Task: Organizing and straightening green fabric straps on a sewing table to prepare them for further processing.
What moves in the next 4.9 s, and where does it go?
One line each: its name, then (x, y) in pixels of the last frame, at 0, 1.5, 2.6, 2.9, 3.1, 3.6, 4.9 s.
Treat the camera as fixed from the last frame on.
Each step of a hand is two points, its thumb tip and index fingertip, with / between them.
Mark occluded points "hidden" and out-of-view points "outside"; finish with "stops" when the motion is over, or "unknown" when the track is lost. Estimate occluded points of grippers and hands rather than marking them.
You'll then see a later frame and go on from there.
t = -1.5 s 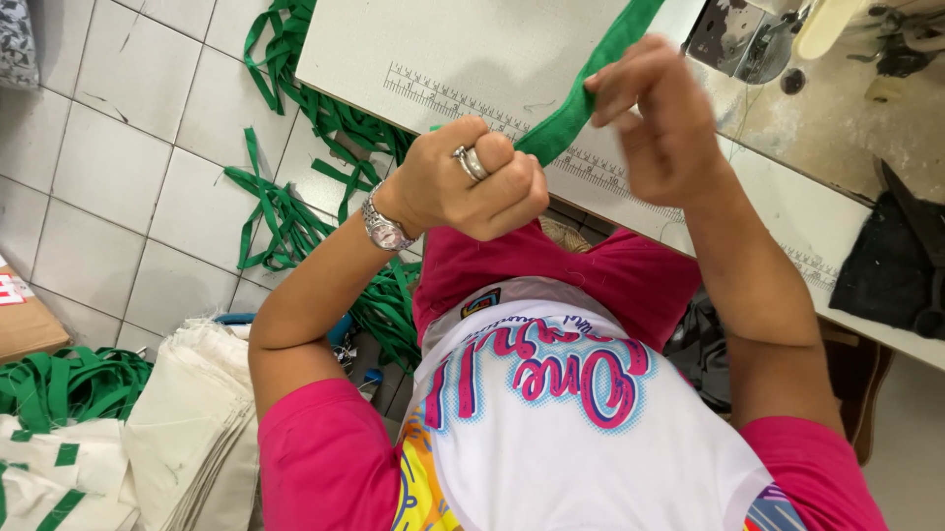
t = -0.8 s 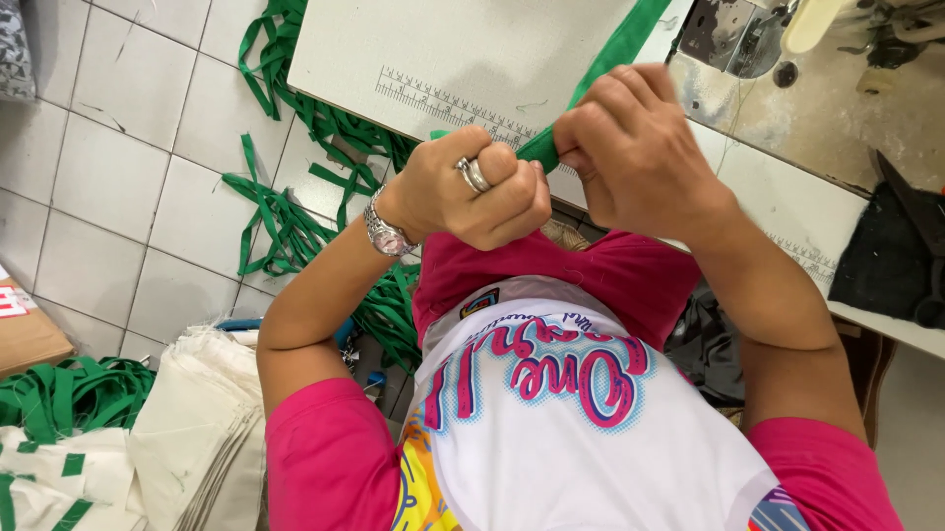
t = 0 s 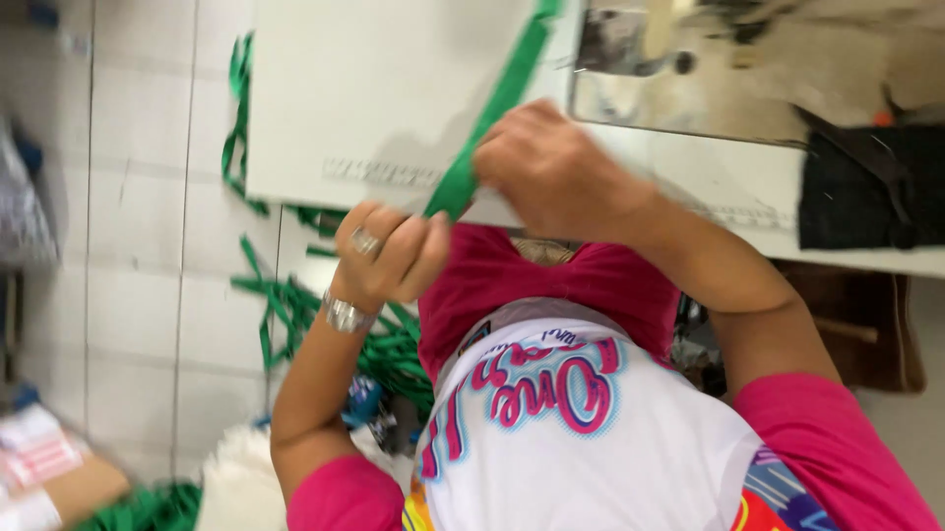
long green fabric strap: (506, 91) (507, 41) (493, 106) (498, 79) (500, 75) (447, 114) (466, 132)
left hand: (441, 216)/(439, 226) (443, 189)/(436, 182) (427, 196)/(456, 193) (442, 200)/(463, 190) (443, 202)/(463, 192) (385, 203)/(408, 209) (423, 224)/(438, 236)
right hand: (477, 177)/(482, 177) (520, 187)/(535, 176) (464, 192)/(470, 179) (460, 181)/(472, 179) (491, 164)/(483, 171) (530, 59)/(527, 63) (460, 206)/(467, 201)

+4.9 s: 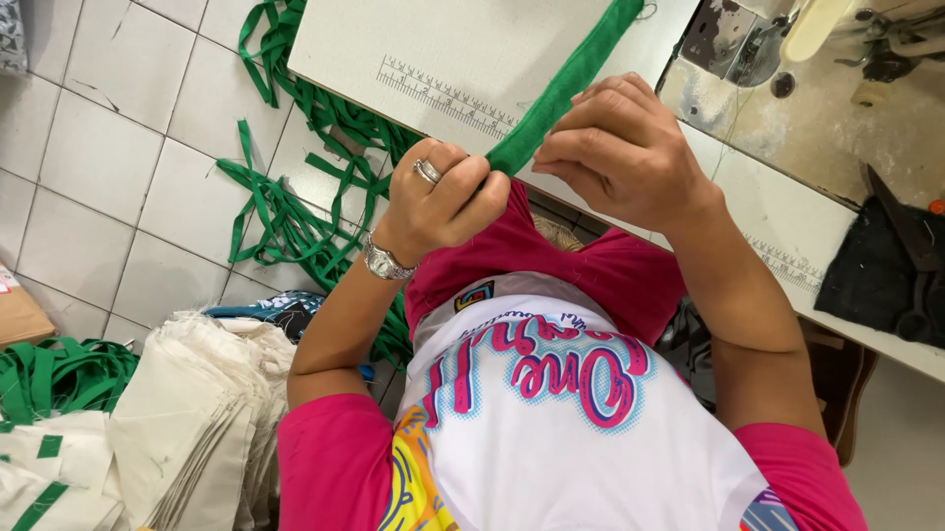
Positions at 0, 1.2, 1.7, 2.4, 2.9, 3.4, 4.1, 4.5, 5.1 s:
long green fabric strap: (573, 77) (586, 70) (592, 70) (605, 73) (617, 39) (646, 29) (585, 131) (577, 85) (602, 35)
left hand: (488, 162)/(497, 180) (504, 159)/(511, 173) (507, 156)/(515, 173) (530, 164)/(527, 170) (524, 160)/(516, 169) (526, 144)/(497, 151) (515, 146)/(519, 136) (497, 124)/(510, 137) (517, 151)/(517, 171)
right hand: (534, 156)/(543, 153) (554, 132)/(556, 147) (610, 103)/(611, 99) (599, 119)/(590, 133) (564, 127)/(572, 117) (545, 145)/(540, 170) (586, 80)/(580, 80) (529, 141)/(546, 130) (552, 125)/(547, 141)

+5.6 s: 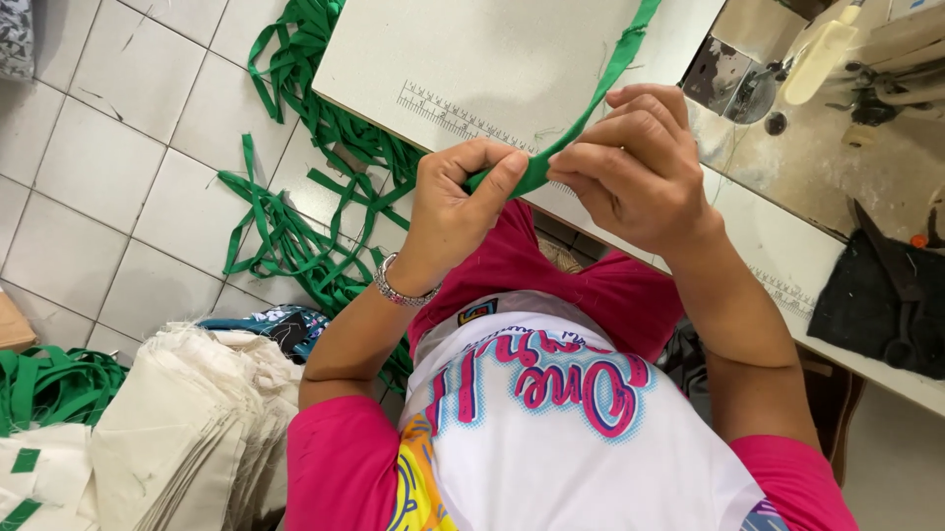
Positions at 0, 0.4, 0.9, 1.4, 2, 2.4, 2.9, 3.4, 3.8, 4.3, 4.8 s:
long green fabric strap: (595, 100) (576, 134) (561, 91) (572, 93) (593, 112) (589, 111) (603, 102) (589, 109) (601, 100) (583, 128) (597, 107)
left hand: (522, 157)/(530, 175) (529, 170)/(535, 182) (489, 155)/(493, 177) (517, 172)/(504, 168) (509, 184)/(518, 200) (507, 185)/(509, 201) (517, 199)/(520, 212) (504, 183)/(510, 200) (513, 188)/(516, 202) (516, 185)/(517, 198) (509, 179)/(511, 196)
right hand: (553, 165)/(559, 160) (597, 139)/(589, 144) (682, 43)/(668, 37) (566, 103)/(572, 113) (553, 182)/(559, 178) (560, 179)/(563, 180) (575, 169)/(566, 183) (582, 162)/(584, 168) (566, 179)/(564, 179) (616, 131)/(605, 137) (563, 185)/(576, 151)

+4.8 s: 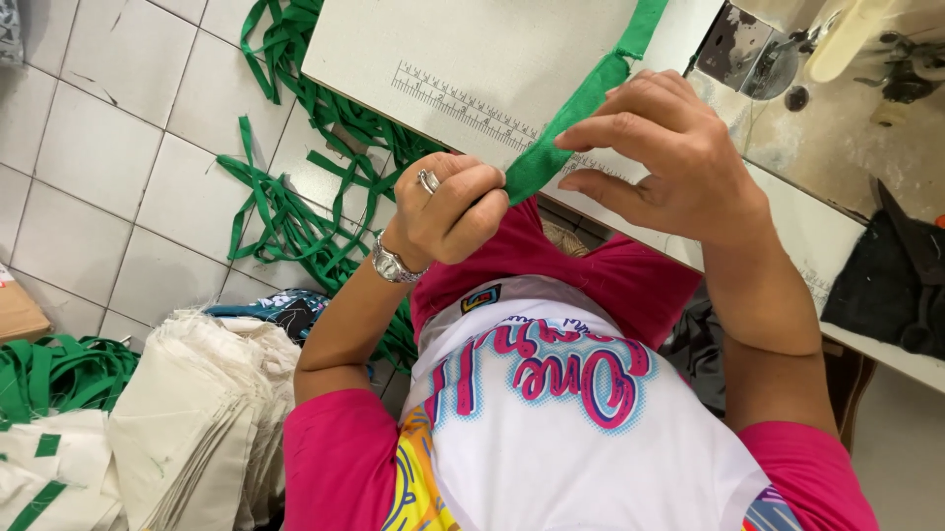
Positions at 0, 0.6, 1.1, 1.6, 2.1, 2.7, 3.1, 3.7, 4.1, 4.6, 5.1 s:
long green fabric strap: (588, 97) (589, 96) (585, 99) (585, 88) (593, 94) (547, 147) (550, 112) (516, 181) (546, 137) (544, 112) (562, 126)
left hand: (496, 176)/(499, 193) (488, 184)/(496, 196) (479, 176)/(490, 193) (492, 189)/(496, 204) (479, 172)/(487, 195) (487, 162)/(499, 153) (477, 151)/(494, 154) (500, 172)/(517, 174) (485, 171)/(503, 171) (473, 156)/(486, 154) (491, 181)/(498, 195)
right hand: (554, 180)/(567, 145) (559, 160)/(566, 150) (679, 138)/(659, 159) (552, 161)/(556, 165) (582, 172)/(568, 191) (557, 145)/(563, 139) (522, 169)/(539, 145) (530, 143)/(536, 161) (596, 147)/(592, 137) (576, 99)/(571, 76) (542, 155)/(549, 143)

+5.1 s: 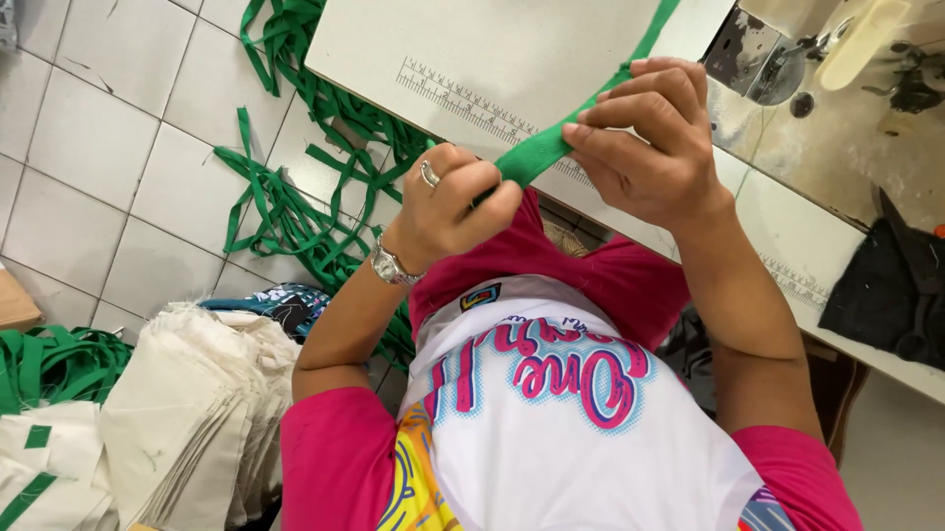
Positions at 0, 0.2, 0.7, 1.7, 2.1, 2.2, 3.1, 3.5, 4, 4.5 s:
long green fabric strap: (579, 118) (582, 109) (581, 112) (596, 106) (598, 102) (604, 98) (607, 101) (615, 99) (588, 103) (582, 73)
left hand: (505, 173)/(512, 187) (505, 181)/(514, 196) (515, 195)/(524, 203) (522, 182)/(528, 190) (514, 161)/(533, 182) (517, 161)/(531, 181) (514, 161)/(538, 182) (530, 177)/(538, 188) (502, 164)/(505, 169) (544, 162)/(535, 168)
right hand: (558, 147)/(565, 135) (555, 176)/(565, 160) (551, 170)/(554, 176) (582, 141)/(574, 168) (632, 120)/(618, 125) (652, 106)/(636, 110) (651, 127)/(646, 125) (600, 142)/(605, 144) (645, 118)/(615, 127) (562, 246)/(547, 233)

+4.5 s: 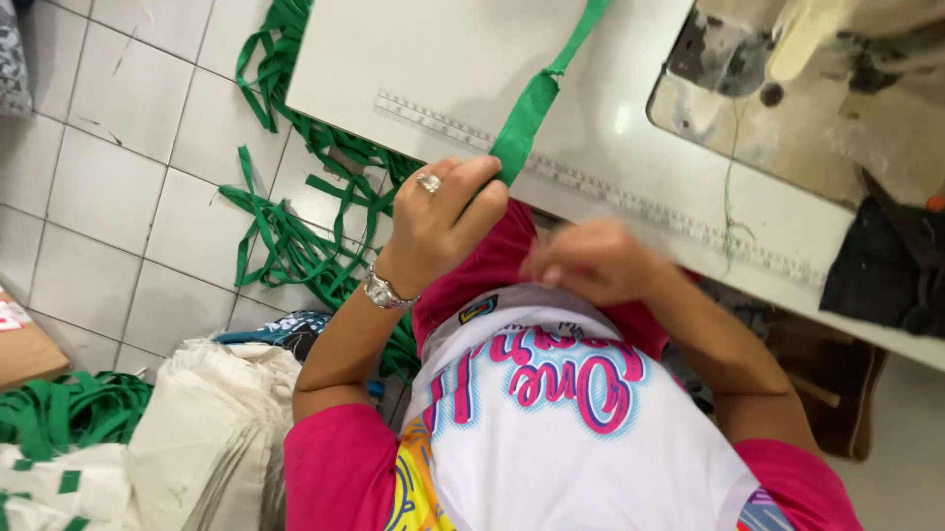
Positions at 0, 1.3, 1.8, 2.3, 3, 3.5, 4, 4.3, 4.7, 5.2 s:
long green fabric strap: (534, 100) (718, 128) (637, 90) (622, 154) (649, 122) (665, 142) (674, 147) (674, 145) (675, 150) (665, 146)
left hand: (508, 187)/(502, 191) (692, 216)/(714, 210) (621, 126)/(643, 135) (665, 104)/(690, 95) (649, 134)/(664, 107) (692, 112)/(719, 53) (722, 114)/(722, 49) (716, 109)/(723, 54) (721, 104)/(716, 63) (710, 114)/(727, 34)
right hand: (539, 262)/(524, 251) (740, 85)/(730, 101) (701, 102)/(728, 88) (698, 127)/(721, 131) (708, 98)/(739, 79) (747, 90)/(775, 76) (763, 100)/(791, 82) (759, 101)/(803, 76) (771, 100)/(806, 73) unknown

